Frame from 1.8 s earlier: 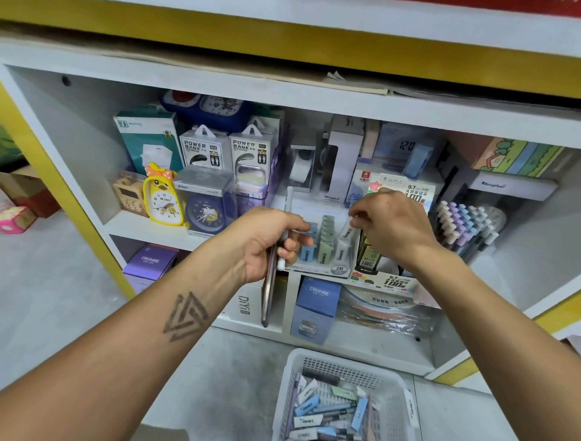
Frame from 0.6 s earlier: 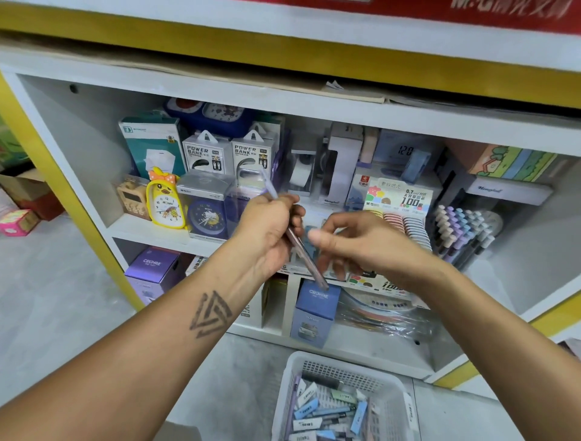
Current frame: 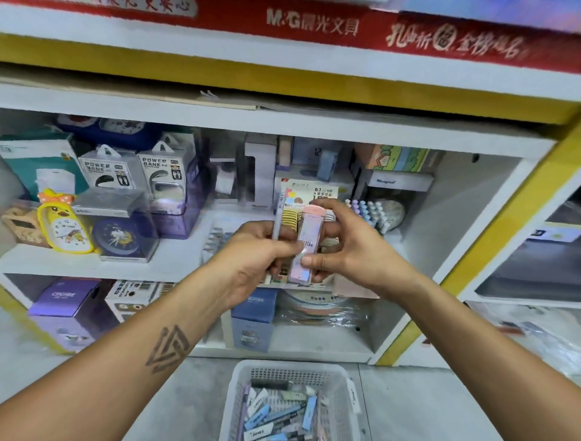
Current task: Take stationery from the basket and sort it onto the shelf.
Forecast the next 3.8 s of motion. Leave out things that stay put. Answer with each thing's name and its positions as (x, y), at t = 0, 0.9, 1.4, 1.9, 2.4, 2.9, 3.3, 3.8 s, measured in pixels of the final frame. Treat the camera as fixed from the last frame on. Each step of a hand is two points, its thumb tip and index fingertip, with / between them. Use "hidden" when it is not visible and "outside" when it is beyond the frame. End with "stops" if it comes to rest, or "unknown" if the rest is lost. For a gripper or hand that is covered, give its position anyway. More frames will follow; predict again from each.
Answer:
light grey pen: (278, 220) (272, 239) (286, 205) (334, 214) (401, 222) (379, 243) (378, 239) hidden
left hand: (301, 248)/(297, 242) (279, 221)/(284, 218) (290, 211)/(291, 205) (339, 229)/(341, 224) (334, 257)/(340, 231) (338, 261)/(346, 230) (332, 259)/(343, 233) (250, 389)/(241, 398)
right hand: (304, 262)/(308, 207) (317, 221)/(316, 219) (300, 236)/(296, 226) (385, 218)/(381, 210) (408, 211)/(412, 206) (384, 230)/(386, 232) (386, 233)/(372, 217) (330, 393)/(324, 398)

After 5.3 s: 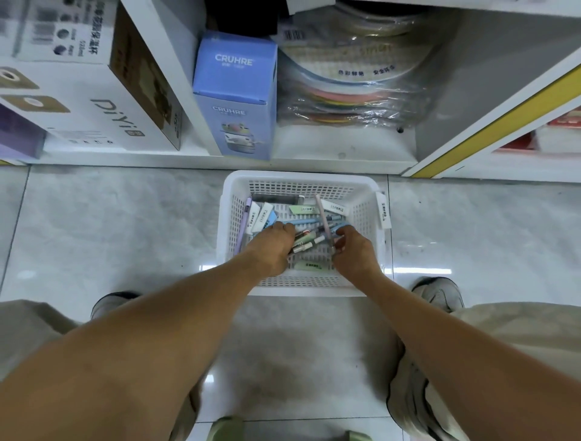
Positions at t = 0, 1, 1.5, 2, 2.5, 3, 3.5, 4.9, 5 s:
bunch of pens and erasers: (307, 239) (334, 157) hidden hidden hidden hidden hidden hidden hidden
purple pen: hidden (365, 180) outside hidden hidden hidden hidden hidden hidden
left hand: (281, 259)/(287, 233) (374, 149)/(378, 138) unknown
right hand: (338, 255)/(336, 234) (387, 213)/(356, 204) unknown

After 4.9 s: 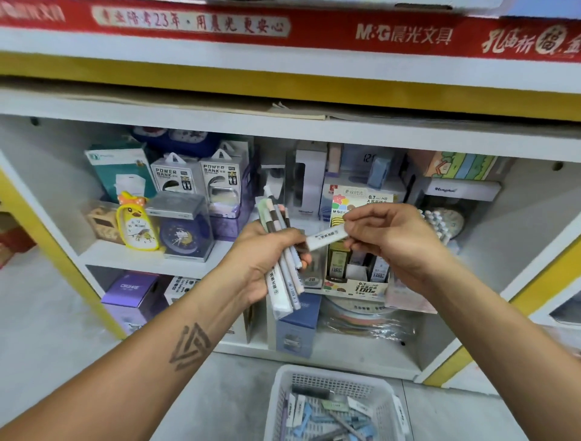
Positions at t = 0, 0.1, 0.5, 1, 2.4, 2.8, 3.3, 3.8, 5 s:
bunch of pens and erasers: (280, 256) (263, 250) (225, 253) (236, 261) (256, 240) (250, 244) (249, 244) (253, 235) (241, 240)
white eraser: (327, 237) (326, 231) (314, 224) (312, 243) hidden hidden hidden hidden hidden
white eraser: (277, 293) (262, 282) (226, 279) (234, 288) (319, 228) (313, 226) (312, 238) hidden hidden
white eraser: hidden hidden hidden hidden (267, 278) (258, 282) (255, 286) (270, 268) (313, 226)
left hand: (305, 242)/(299, 240) (281, 238)/(279, 237) (246, 243)/(243, 240) (259, 251)/(254, 247) (267, 233)/(261, 227) (261, 236)/(256, 228) (264, 240)/(262, 231) (268, 214)/(263, 217) (256, 231)/(253, 226)
right hand: (347, 231)/(346, 223) (345, 222)/(343, 214) (323, 213)/(317, 211) (315, 237)/(310, 237) (329, 226)/(320, 214) (316, 214)/(324, 216) (320, 228)/(308, 229) (304, 232)/(292, 229) (316, 214)/(319, 213)

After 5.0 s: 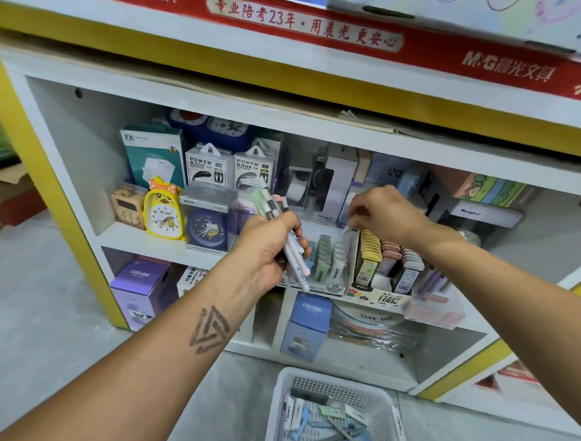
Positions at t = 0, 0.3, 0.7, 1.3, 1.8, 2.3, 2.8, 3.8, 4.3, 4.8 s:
bunch of pens and erasers: (285, 239) (290, 242) (286, 242) (294, 248) (300, 250) (369, 271) (391, 291) (343, 265) (346, 267) (351, 270)
pink-capped pencil lead case: hidden hidden hidden hidden hidden (405, 257) (433, 245) (403, 250) (397, 256) (391, 271)
left hand: (301, 232)/(299, 227) (310, 236)/(310, 230) (307, 238)/(306, 232) (315, 243)/(316, 237) (322, 248)/(329, 238) (398, 278)/(403, 273) (417, 290)/(421, 294) (364, 259)/(368, 254) (366, 263)/(369, 259) (371, 265)/(375, 264)
right hand: (350, 222)/(353, 221) (335, 229)/(342, 226) (345, 229)/(339, 227) (348, 233)/(341, 233) (338, 222)/(330, 223) (405, 233)/(401, 235) (466, 227)/(458, 236) (415, 234)/(421, 243) (401, 242)/(407, 242) (391, 254)/(395, 255)

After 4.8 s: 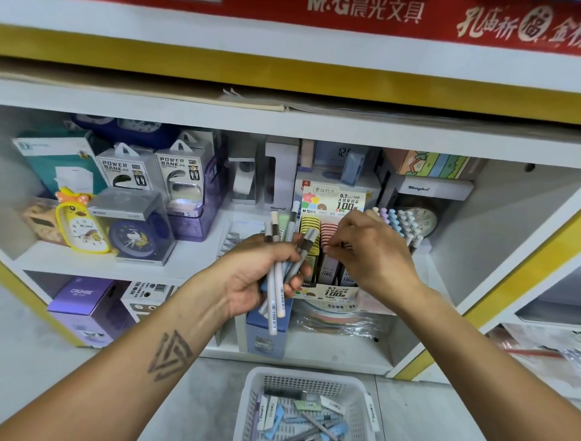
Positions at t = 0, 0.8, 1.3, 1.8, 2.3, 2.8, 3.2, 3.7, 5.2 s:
bunch of pens and erasers: (279, 270) (311, 267) (354, 273) (353, 272) (357, 280) (345, 277) (347, 279) (354, 284) (352, 286)
light grey pen: (298, 259) (392, 246) (420, 259) (414, 262) hidden hidden hidden hidden hidden
light grey pen: hidden hidden hidden hidden (379, 264) (427, 249) (415, 270) (415, 270) hidden
light grey pen: hidden hidden hidden hidden hidden (356, 252) (366, 246) (375, 253) (444, 252)
green eraser: (283, 225) (315, 220) (358, 228) (355, 228) (364, 233) (352, 228) (358, 230) (366, 238) (369, 241)
left hand: (300, 262)/(306, 260) (340, 254)/(345, 251) (384, 264)/(388, 258) (382, 264)/(382, 257) (388, 268)/(393, 266) (374, 266)/(379, 260) (379, 262)/(387, 261) (384, 271)/(397, 268) (386, 272)/(396, 273)
right hand: (328, 246)/(332, 247) (413, 196)/(415, 193) (435, 233)/(442, 231) (424, 240)/(426, 240) (413, 236)/(408, 231) (457, 213)/(457, 203) (422, 253)/(432, 248) (430, 250)/(437, 256) (465, 224)/(469, 213)

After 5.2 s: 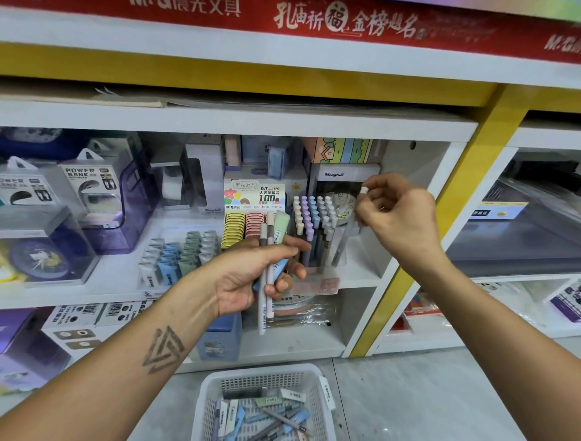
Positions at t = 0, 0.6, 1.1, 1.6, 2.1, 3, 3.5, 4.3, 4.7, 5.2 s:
bunch of pens and erasers: (270, 271) (272, 273) (265, 283) (183, 265) (104, 277) (105, 269) (114, 266) (165, 278) (232, 282) (255, 278)
light grey pen: (349, 227) (334, 243) hidden hidden hidden hidden hidden hidden hidden hidden
green eraser: (281, 226) (284, 229) (288, 246) (243, 230) (199, 223) (191, 233) (189, 232) hidden hidden hidden
pale pink pen: (271, 266) (273, 269) (271, 275) (188, 253) (109, 270) (114, 257) (125, 253) (188, 262) (303, 230) (299, 256)
left hand: (299, 253)/(310, 252) (300, 259)/(314, 258) (300, 279)/(314, 271) (220, 235)/(227, 238) (123, 236)/(120, 238) (122, 248)/(124, 242) (130, 245)/(141, 233) (193, 255)/(206, 251) (249, 252)/(257, 250) (272, 259)/(277, 245)
right hand: (362, 199)/(363, 190) (343, 229)/(344, 222) (291, 223)/(290, 223) (265, 237)/(254, 221) (216, 214)/(202, 202) (195, 218)/(189, 218) (191, 221)/(184, 220) (208, 208)/(206, 207) (314, 199)/(318, 195) (302, 240)/(303, 241)

